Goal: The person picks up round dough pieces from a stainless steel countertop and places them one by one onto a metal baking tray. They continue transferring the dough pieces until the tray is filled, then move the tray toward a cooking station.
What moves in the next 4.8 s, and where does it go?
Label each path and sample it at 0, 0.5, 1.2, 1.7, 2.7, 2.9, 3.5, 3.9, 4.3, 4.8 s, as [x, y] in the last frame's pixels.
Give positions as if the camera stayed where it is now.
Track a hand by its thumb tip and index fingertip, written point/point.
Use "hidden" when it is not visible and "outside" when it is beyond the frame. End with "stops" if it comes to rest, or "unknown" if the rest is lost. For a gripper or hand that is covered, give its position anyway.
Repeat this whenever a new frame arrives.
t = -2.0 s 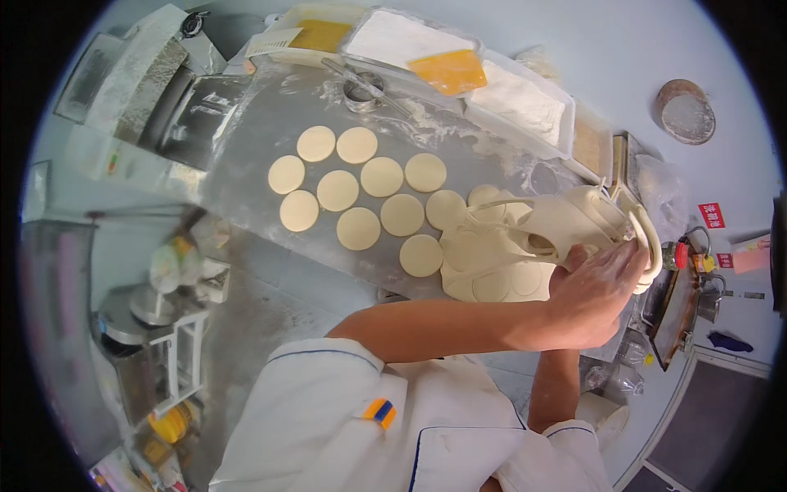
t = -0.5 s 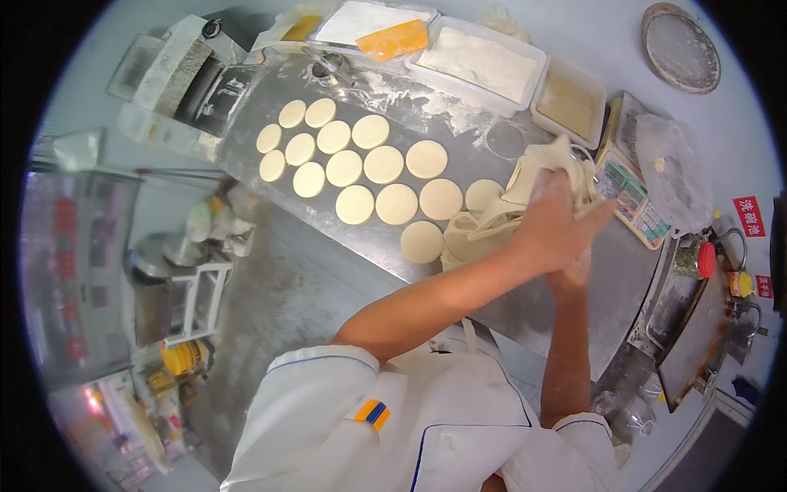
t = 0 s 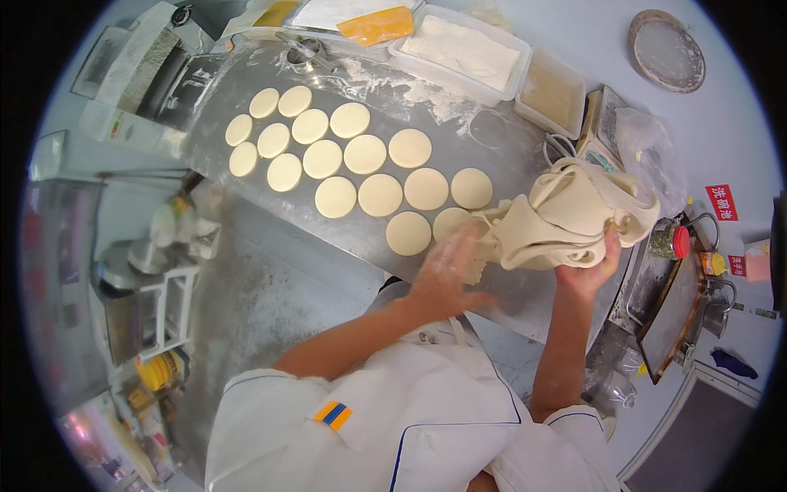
bundle of dough scraps: [568, 218] [593, 210] [503, 199] [512, 220] [545, 228] [600, 246] [671, 210] [663, 170] [645, 141] [642, 135]
left hand: [495, 295]/[492, 237] [499, 222]/[501, 210] [513, 164]/[501, 142] [540, 189]/[524, 162] [505, 263]/[505, 180] [574, 267]/[574, 203] [648, 136]/[659, 116] [661, 112]/[647, 114] [659, 101]/[653, 110] [645, 99]/[644, 114]
right hand: [613, 228]/[598, 198] [660, 237]/[641, 194] [508, 218]/[507, 188] [534, 214]/[515, 190] [577, 257]/[552, 224] [622, 276]/[600, 232] [679, 216]/[670, 196] [671, 169]/[658, 153] [657, 141]/[644, 142] [644, 130]/[631, 139]

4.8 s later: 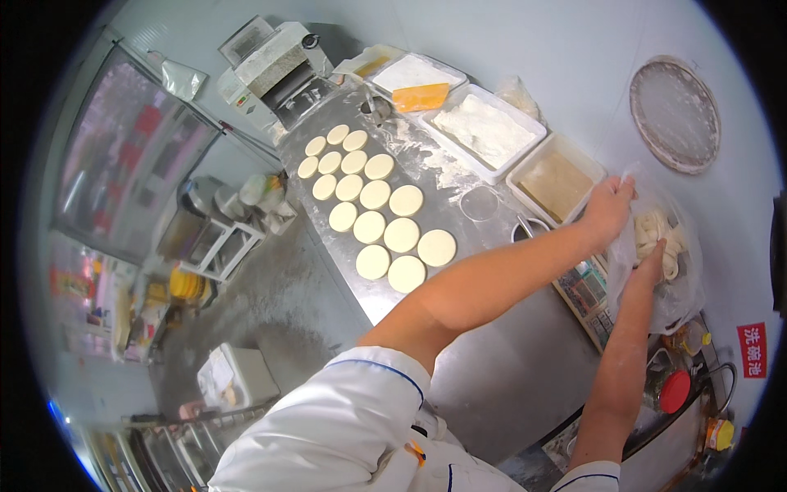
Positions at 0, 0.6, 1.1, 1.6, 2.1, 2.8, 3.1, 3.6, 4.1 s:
bundle of dough scraps: [657, 241] [640, 242] [643, 250] stops
left hand: [629, 175]/[632, 197] [620, 175]/[623, 196] [611, 183]/[610, 202] [545, 191]/[540, 185] [372, 282]/[370, 274] [419, 276]/[420, 255] [416, 274]/[420, 254] [413, 265]/[415, 245] [401, 376]/[400, 364]
right hand: [662, 235]/[651, 249] [650, 245]/[673, 244] [613, 226]/[638, 207] [639, 276]/[652, 264] [480, 398]/[483, 394] [433, 376]/[441, 379] [431, 381]/[444, 378] [472, 424]/[482, 420] outside

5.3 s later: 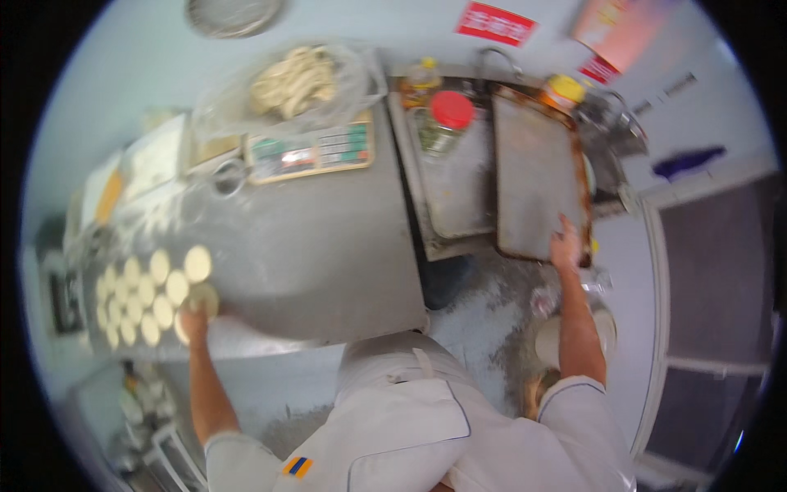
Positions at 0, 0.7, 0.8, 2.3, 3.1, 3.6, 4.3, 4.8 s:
round dough piece: [204, 301] [204, 301] [204, 301] [204, 301] [204, 301] [204, 301] [210, 298] [304, 277]
left hand: [201, 300]/[188, 299] [201, 293]/[196, 297] [201, 293]/[196, 297] [280, 389]/[270, 395] [276, 393]/[271, 397] [207, 297]/[195, 304] [213, 296]/[203, 300] [218, 255]/[205, 254]
right hand: [556, 235]/[561, 216] [503, 265]/[509, 255] [508, 263]/[514, 253] [550, 211]/[551, 210] [458, 179]/[459, 175] [449, 218]/[450, 208] [316, 284]/[315, 269] [307, 269]/[305, 258]

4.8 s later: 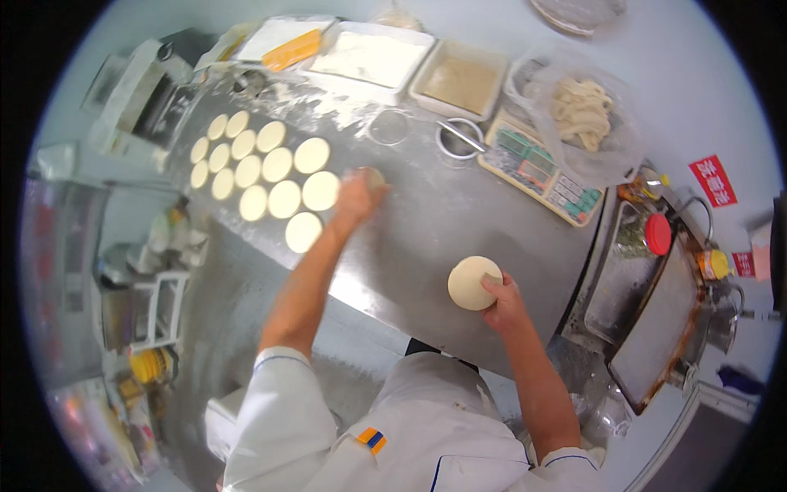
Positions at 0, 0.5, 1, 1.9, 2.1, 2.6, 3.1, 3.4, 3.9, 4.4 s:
round dough piece: [475, 283] [615, 346] [628, 369] [611, 349] [621, 359] stops
round dough piece: [369, 186] [348, 185] [344, 182] [570, 377] [617, 388] [636, 378] [625, 362] [631, 374] stops
left hand: [390, 193]/[372, 180] [352, 178]/[343, 168] [347, 175]/[342, 167] [563, 366]/[557, 362] [610, 375]/[603, 370] [611, 374]/[601, 362] [490, 373]/[483, 367] [346, 270]/[329, 273] [308, 222]/[295, 231] [307, 222]/[303, 227]
right hand: [484, 278]/[481, 264] [621, 345]/[622, 337] [635, 366]/[635, 362] [616, 352]/[620, 346] [628, 363]/[628, 353] [635, 366]/[633, 357] [628, 359]/[633, 352] [638, 356]/[642, 350] [512, 311]/[517, 299] [400, 285]/[405, 277]

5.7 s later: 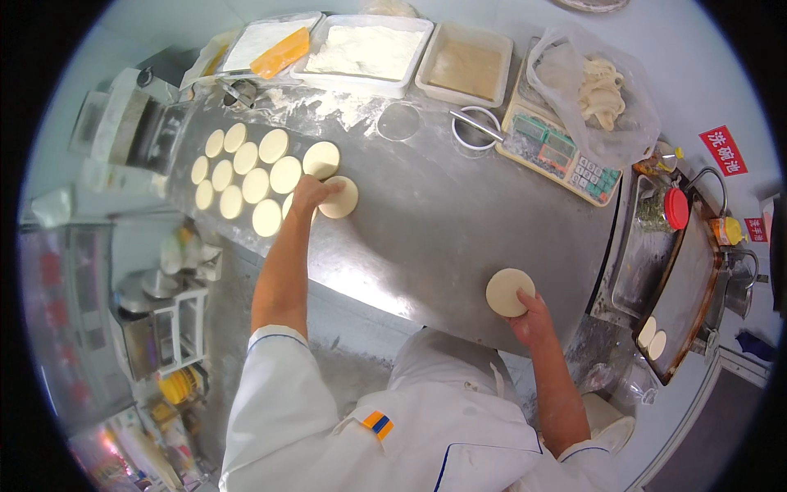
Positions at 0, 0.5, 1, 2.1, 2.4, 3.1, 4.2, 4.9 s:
round dough piece: [509, 292] [510, 294] [666, 353] stops
round dough piece: [337, 197] [331, 195] [382, 240] [664, 345] [673, 335] [647, 291] [661, 304] [661, 304]
round dough piece: [293, 207] [293, 207] [293, 207] [293, 207] [293, 207] [293, 207] [306, 208] [381, 222]
left hand: [342, 186]/[324, 187] [326, 189]/[321, 189] [371, 238]/[367, 233] [657, 333]/[653, 328] [671, 330]/[662, 319] [548, 353]/[534, 348] [295, 202]/[295, 215] [370, 219]/[368, 212]
right hand: [520, 290]/[514, 279] [522, 292]/[515, 282] [673, 351]/[670, 345] [674, 353]/[672, 345] [672, 327]/[666, 315] [651, 289]/[654, 279] [574, 284]/[577, 274] [441, 242]/[424, 237]

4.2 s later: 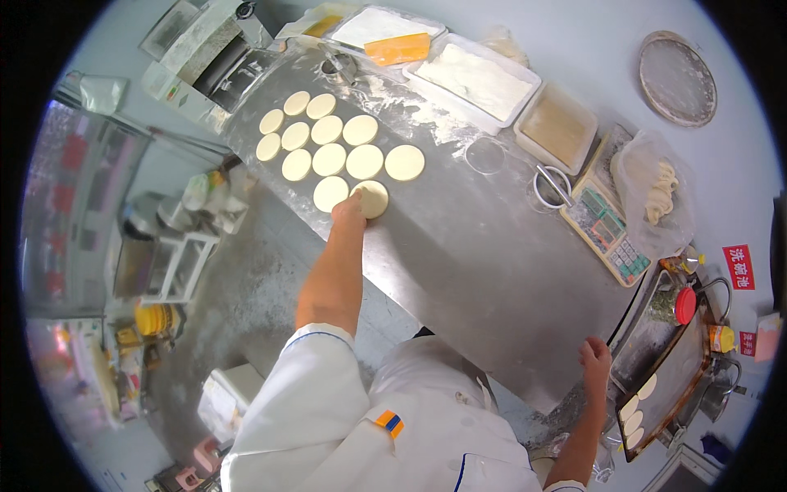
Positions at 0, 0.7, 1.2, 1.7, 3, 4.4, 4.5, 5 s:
round dough piece: [369, 199] [453, 239] [495, 302] [513, 345] [647, 393] [652, 401] stops
round dough piece: [405, 162] [405, 162] [407, 164] [398, 165] [533, 373] [648, 410] [645, 408] [651, 402]
left hand: [360, 190]/[353, 201] [443, 232]/[440, 225] [415, 160]/[397, 151] [400, 160]/[391, 152] [529, 366]/[526, 353] [586, 431]/[577, 424] [573, 432]/[563, 425] [539, 418]/[537, 417]
right hand: [584, 346]/[588, 339] [499, 274]/[480, 265] [510, 298]/[507, 289] [524, 347]/[525, 339] [649, 393]/[652, 391] [654, 408]/[653, 403] [651, 407]/[651, 402] [664, 404]/[666, 400]

